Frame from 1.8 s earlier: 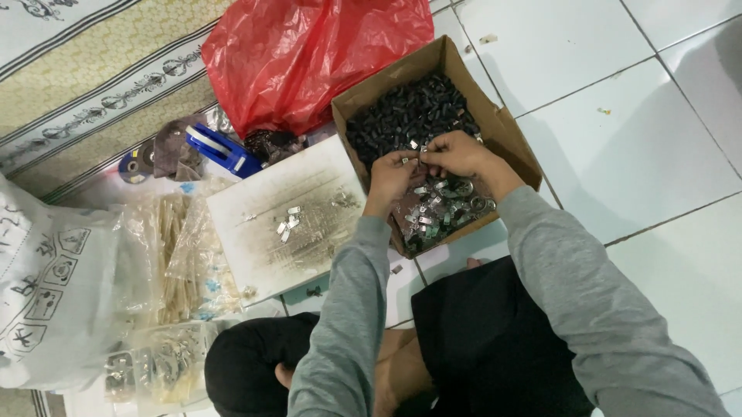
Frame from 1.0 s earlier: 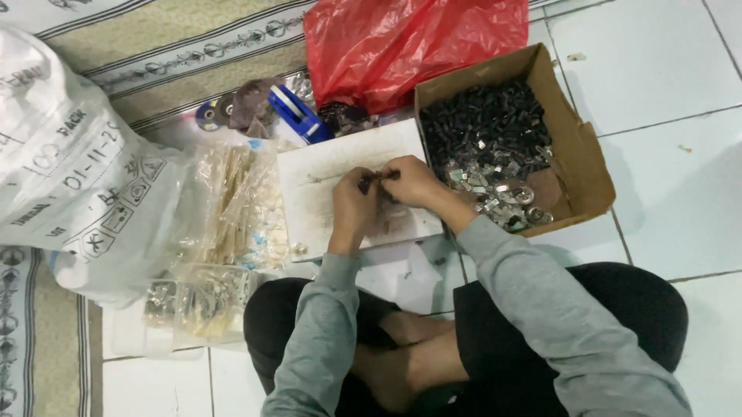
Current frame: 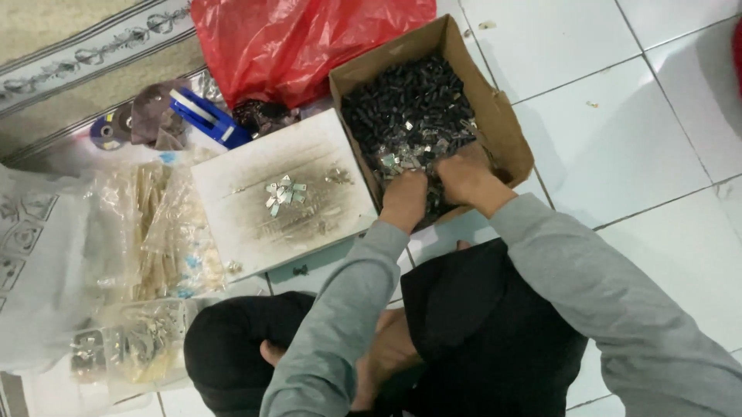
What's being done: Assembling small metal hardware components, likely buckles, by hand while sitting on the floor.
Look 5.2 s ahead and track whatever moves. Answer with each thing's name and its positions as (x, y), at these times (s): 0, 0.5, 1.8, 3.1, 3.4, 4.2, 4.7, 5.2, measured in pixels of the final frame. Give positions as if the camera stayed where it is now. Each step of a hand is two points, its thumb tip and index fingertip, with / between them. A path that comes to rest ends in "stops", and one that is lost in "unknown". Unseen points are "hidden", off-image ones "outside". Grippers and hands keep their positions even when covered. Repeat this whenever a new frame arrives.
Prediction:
few small silver metal clips: hidden hidden (431, 173) (309, 185) (281, 190) hidden hidden hidden
left hand: (415, 189)/(414, 190) (411, 183)/(413, 185) (428, 178)/(428, 169) (301, 193)/(304, 185) (273, 201)/(275, 187) (416, 198)/(418, 199) (414, 186)/(415, 195) (422, 189)/(429, 183)
right hand: (451, 184)/(451, 183) (439, 191)/(435, 183) (440, 173)/(437, 175) (320, 189)/(317, 183) (294, 195)/(285, 187) (460, 192)/(451, 174) (446, 186)/(441, 181) (443, 182)/(444, 187)

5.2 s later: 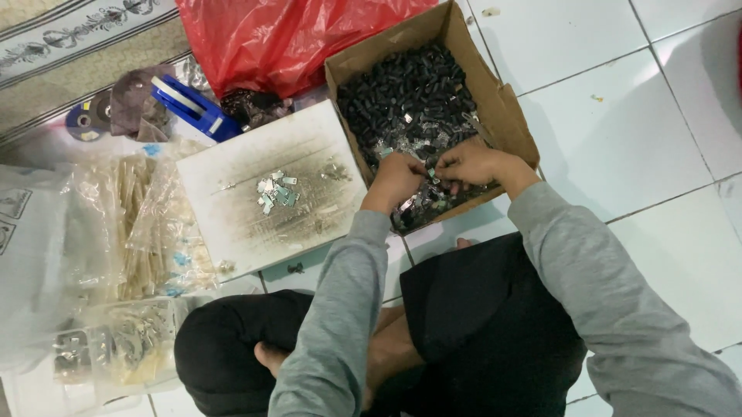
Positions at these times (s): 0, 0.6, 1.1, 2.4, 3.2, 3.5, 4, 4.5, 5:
left hand: (419, 181)/(425, 175) (419, 174)/(422, 168) (422, 176)/(425, 168) (404, 142)/(414, 148) (398, 165)/(403, 158) (403, 162)/(405, 161) (410, 160)/(410, 158) (412, 159)/(416, 156) (412, 154)/(411, 158)
right hand: (440, 174)/(441, 179) (436, 171)/(436, 174) (428, 174)/(432, 177) (437, 152)/(439, 134) (430, 166)/(421, 144) (431, 156)/(423, 154) (433, 153)/(436, 150) (429, 149)/(428, 145) (444, 148)/(442, 140)

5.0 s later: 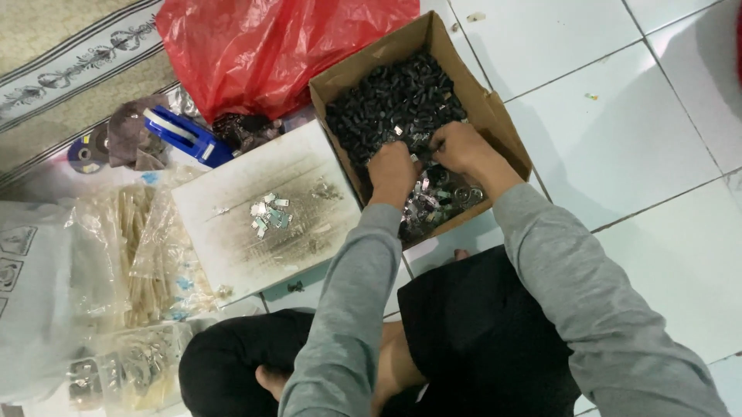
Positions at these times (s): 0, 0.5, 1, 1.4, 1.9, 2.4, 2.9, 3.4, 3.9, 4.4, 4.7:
few small silver metal clips: hidden hidden hidden (418, 160) (363, 171) (269, 205) hidden hidden hidden hidden hidden
left hand: (401, 162)/(401, 166) (411, 167)/(409, 166) (405, 169)/(408, 175) (400, 155)/(412, 148) (340, 179)/(346, 166) (250, 221)/(256, 198) (363, 175)/(366, 156) (377, 158)/(378, 161) (374, 162)/(376, 166) (396, 153)/(395, 147) (398, 154)/(394, 154)
right hand: (435, 153)/(433, 146) (442, 156)/(437, 150) (444, 160)/(435, 142) (425, 156)/(423, 154) (380, 177)/(375, 169) (293, 203)/(280, 194) (422, 137)/(422, 128) (402, 128)/(404, 121) (420, 135)/(420, 131) (421, 144)/(423, 143) (416, 154)/(419, 146)

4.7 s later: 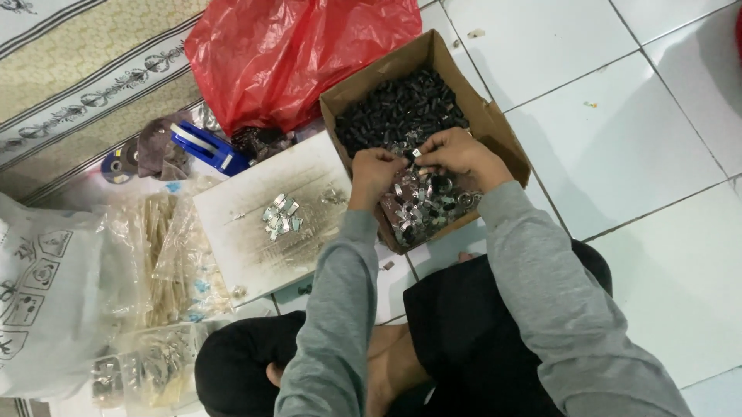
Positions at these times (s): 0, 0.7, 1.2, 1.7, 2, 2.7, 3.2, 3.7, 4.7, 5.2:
few small silver metal clips: (414, 154) hidden hidden hidden hidden (406, 159) hidden hidden (380, 169) (284, 209)
left hand: (402, 164)/(398, 164) (380, 146)/(386, 148) (374, 161)/(378, 175) (379, 165)/(385, 177) (387, 169)/(394, 180) (405, 169)/(403, 171) (392, 174)/(391, 180) (400, 168)/(400, 169) (372, 170)/(375, 176) (279, 222)/(279, 217)
right hand: (419, 164)/(422, 156) (411, 159)/(413, 152) (400, 176)/(403, 182) (413, 176)/(411, 183) (421, 175)/(413, 169) (413, 158)/(411, 159) (418, 177)/(419, 179) (426, 173)/(428, 173) (387, 171)/(388, 165) (302, 212)/(295, 202)

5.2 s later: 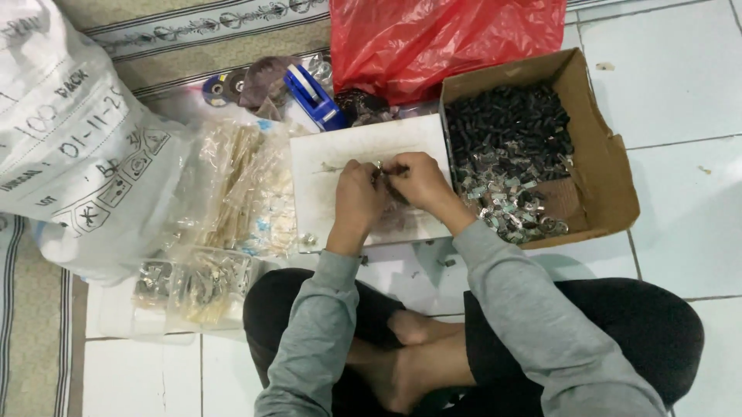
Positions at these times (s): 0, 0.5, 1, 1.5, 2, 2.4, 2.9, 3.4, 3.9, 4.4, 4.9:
pile of small silver metal clips: (371, 179) (378, 179) (374, 175) (371, 168) (374, 170) (375, 168) (375, 169) (383, 170) (367, 175) stops
left hand: (377, 181)/(375, 177) (367, 206)/(344, 166) (367, 198)/(359, 169) (366, 197)/(364, 172) (366, 195)/(361, 173) (366, 194)/(360, 172) (362, 194)/(360, 172) (402, 177)/(388, 159) (434, 181)/(439, 165) (483, 180)/(482, 185) (485, 181)/(484, 183)
right hand: (391, 181)/(386, 170) (400, 196)/(399, 155) (390, 190)/(379, 171) (377, 184)/(375, 186) (381, 175)/(380, 176) (372, 190)/(369, 182) (376, 175)/(375, 176) (513, 176)/(513, 173) (525, 189)/(531, 179) (527, 191)/(519, 174) (526, 181)/(517, 176)

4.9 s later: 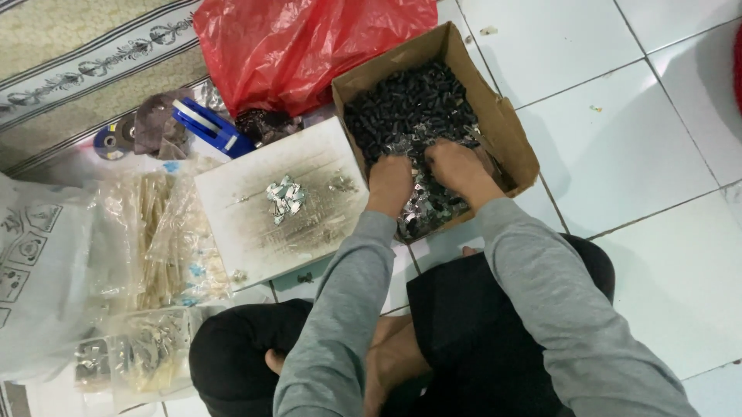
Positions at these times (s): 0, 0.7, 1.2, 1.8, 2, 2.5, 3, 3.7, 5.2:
few small silver metal clips: hidden hidden hidden (397, 152) (399, 151) (404, 148) (414, 154) (417, 148) hidden
left hand: (400, 172)/(401, 174) (405, 171)/(408, 174) (408, 166)/(413, 160) (397, 158)/(399, 151) (397, 158)/(400, 153) (401, 154)/(403, 150) (408, 152)/(407, 150) (406, 145)/(406, 146) (285, 236)/(245, 198)
right hand: (436, 164)/(428, 160) (442, 166)/(438, 163) (441, 164)/(439, 164) (431, 162)/(413, 154) (432, 160)/(416, 158) (434, 155)/(434, 152) (427, 154)/(427, 155) (427, 145)/(423, 150) (307, 207)/(288, 181)

